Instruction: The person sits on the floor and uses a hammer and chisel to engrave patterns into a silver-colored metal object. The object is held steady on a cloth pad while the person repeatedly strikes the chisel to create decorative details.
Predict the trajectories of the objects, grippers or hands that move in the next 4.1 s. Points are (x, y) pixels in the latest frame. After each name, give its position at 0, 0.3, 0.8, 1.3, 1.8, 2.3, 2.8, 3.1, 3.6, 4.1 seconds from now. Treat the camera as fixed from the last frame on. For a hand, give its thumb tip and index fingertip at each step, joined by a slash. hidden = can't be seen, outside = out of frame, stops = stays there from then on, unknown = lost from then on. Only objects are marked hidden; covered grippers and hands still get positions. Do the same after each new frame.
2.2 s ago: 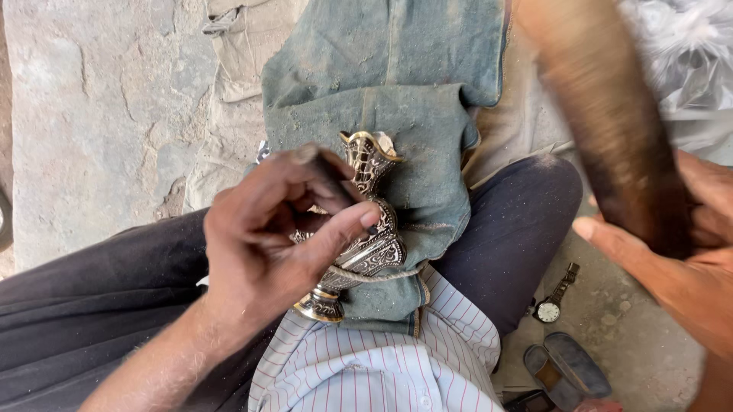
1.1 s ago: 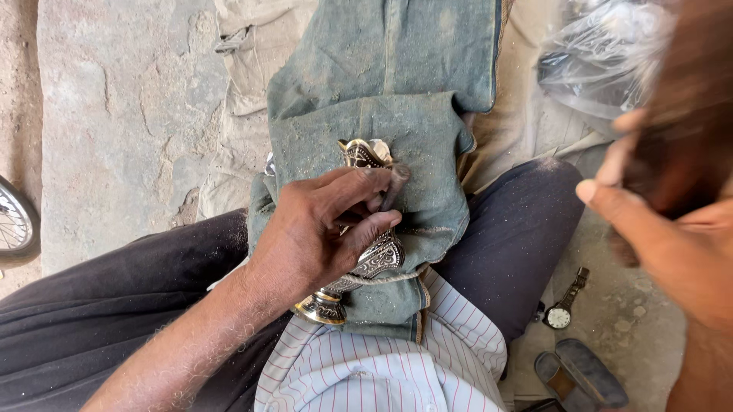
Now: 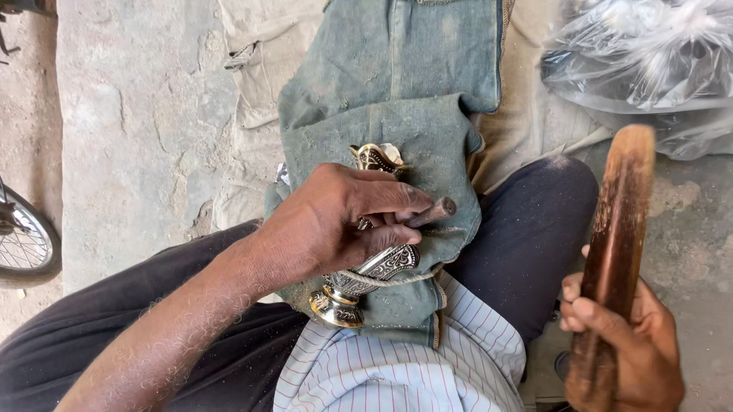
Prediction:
metal engraving chisel: (426, 215) (434, 226) (435, 239) (440, 243) (439, 240) (442, 236) (441, 229) (443, 228) (433, 232) (432, 218)
wooden stick mallet: (613, 263) (626, 294) (554, 272) (634, 306) (634, 301) (564, 258) (592, 252) (561, 253) (540, 251) (638, 271)
left hand: (418, 243)/(440, 206) (420, 247)/(453, 215) (423, 254)/(458, 225) (420, 251)/(456, 229) (422, 254)/(453, 223) (424, 252)/(462, 224) (422, 251)/(463, 210) (426, 249)/(460, 216) (419, 252)/(451, 218) (414, 241)/(446, 206)
right hand: (586, 304)/(593, 265) (534, 314)/(558, 278) (534, 314)/(562, 289) (549, 299)/(566, 295) (559, 287)/(575, 287) (559, 298)/(582, 290) (558, 288)/(567, 278) (565, 297)/(585, 272) (541, 300)/(555, 275) (558, 280)/(582, 263)

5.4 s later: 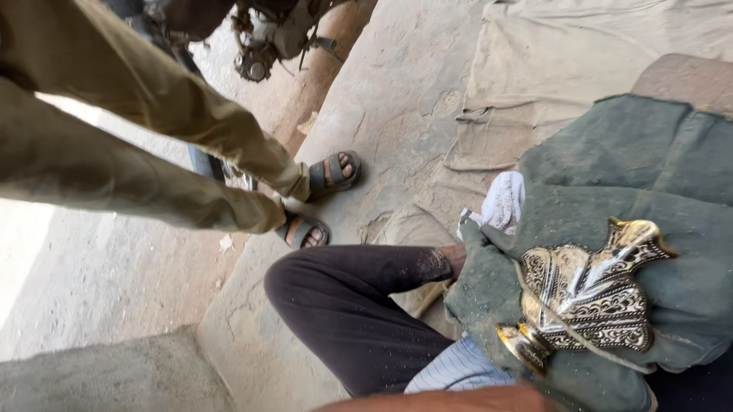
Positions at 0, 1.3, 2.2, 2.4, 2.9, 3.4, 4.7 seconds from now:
metal engraving chisel: hidden (726, 337) (727, 328) (695, 319) (697, 337) (700, 354) (693, 347)
right hand: (651, 382)/(680, 362) outside outside outside outside outside outside

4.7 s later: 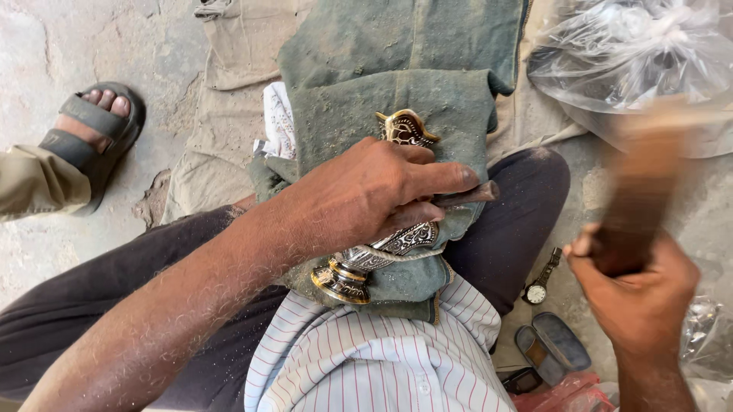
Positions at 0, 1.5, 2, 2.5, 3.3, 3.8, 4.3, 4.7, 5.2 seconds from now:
metal engraving chisel: (463, 197) (467, 198) (468, 204) (454, 182) (469, 196) (303, 107) (345, 117) (421, 101) (448, 114)
wooden stick mallet: (641, 189) (661, 249) (559, 212) (672, 181) (625, 204) (655, 243) (581, 221) outside outside
left hand: (450, 219)/(483, 179) (451, 222)/(484, 179) (456, 222)/(496, 182) (453, 215)/(455, 184) (449, 223)/(475, 177) (339, 168)/(332, 138) (361, 151)/(359, 114) (421, 142)/(427, 78) (433, 148)/(465, 91)
right hand: (579, 250)/(588, 242) (582, 245)/(597, 237) (560, 254)/(577, 239) (588, 250)/(607, 232) (609, 247)/(629, 221) (564, 276)/(587, 251) (533, 259)/(549, 228) (619, 249)/(702, 163) (648, 255)/(685, 219)

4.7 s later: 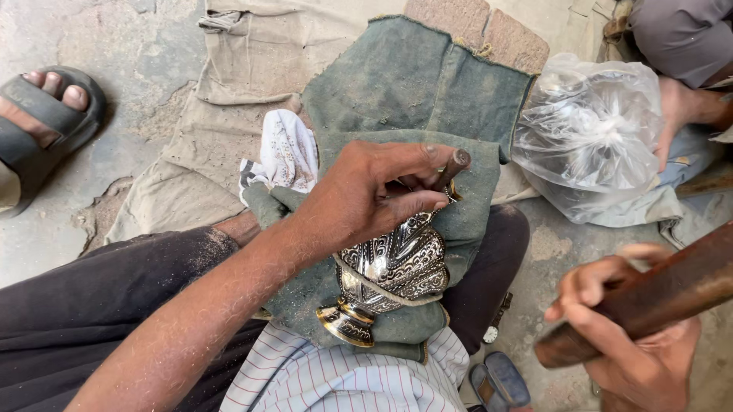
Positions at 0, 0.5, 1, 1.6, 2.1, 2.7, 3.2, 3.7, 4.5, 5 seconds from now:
metal engraving chisel: (448, 174) (471, 190) (476, 197) (475, 206) (476, 213) (472, 226) (472, 227) (471, 229) (487, 195) (416, 169)
wooden stick mallet: (653, 298) (690, 288) (697, 242) (691, 282) (711, 371) (719, 389) outside (579, 314) (566, 316) (654, 258)
left hand: (441, 206)/(458, 158) (454, 215)/(488, 176) (453, 223)/(494, 185) (450, 226)/(494, 191) (446, 232)/(501, 202) (440, 243)/(499, 218) (439, 244)/(490, 222) (438, 243)/(491, 225) (447, 209)/(487, 187) (426, 189)/(414, 156)
right hand: (577, 308)/(631, 254) (583, 310)/(608, 286) (597, 331)/(625, 301) (579, 330)/(611, 301) (602, 354)/(623, 344) (594, 358)/(632, 361) (582, 365)/(597, 375) (554, 357)/(586, 343) (506, 336)/(522, 328) (563, 304)/(590, 268)

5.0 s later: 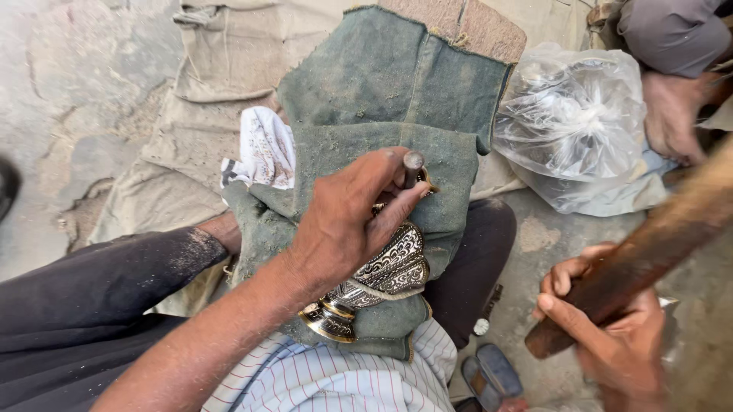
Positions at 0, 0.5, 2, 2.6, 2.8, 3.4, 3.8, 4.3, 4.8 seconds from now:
metal engraving chisel: (410, 172) (415, 172) (435, 169) (440, 176) (441, 176) (446, 186) (463, 186) (386, 139) (377, 149)
wooden stick mallet: (641, 257) (564, 185) (563, 144) (541, 170) (538, 173) (531, 175) (712, 163) (708, 178) (556, 93)
left hand: (420, 192)/(408, 159) (423, 189)/(417, 153) (436, 194)/(442, 157) (436, 201)/(448, 158) (437, 201)/(450, 163) (442, 208)/(465, 166) (443, 208)/(468, 164) (410, 173)/(378, 163) (405, 173)/(372, 166)
right hand: (553, 302)/(580, 267) (667, 260)/(675, 200) (620, 227)/(634, 187) (603, 222)/(615, 188) (599, 219)/(614, 180) (601, 224)/(616, 193) (590, 215)/(612, 188) (634, 177)/(654, 181) (643, 138)/(660, 130)

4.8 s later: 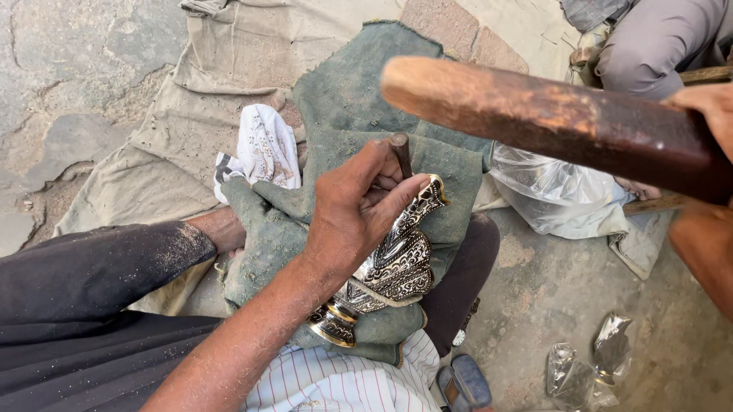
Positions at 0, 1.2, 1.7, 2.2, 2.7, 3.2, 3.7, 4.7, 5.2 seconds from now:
metal engraving chisel: (402, 158) (401, 153) (402, 150) (404, 151) (410, 150) (411, 153) (410, 157) (416, 160) (424, 144)
wooden stick mallet: (561, 124) (678, 64) (530, 85) (659, 78) (644, 84) (533, 115) (530, 123) (567, 132) (705, 213)
left hand: (427, 183)/(396, 174) (422, 180)/(395, 172) (424, 177)/(397, 168) (422, 178)/(399, 169) (421, 178)/(406, 157) (423, 179)/(408, 160) (426, 180)/(413, 156) (434, 185)/(412, 168) (444, 176)/(419, 162)
right hand: (636, 171)/(653, 165) (627, 132)/(628, 104) (619, 134)/(614, 97) (619, 135)/(606, 91) (623, 146)/(594, 101) (620, 149)/(616, 107) (611, 152)/(612, 108) (630, 164)/(633, 134) (662, 202)/(660, 192)

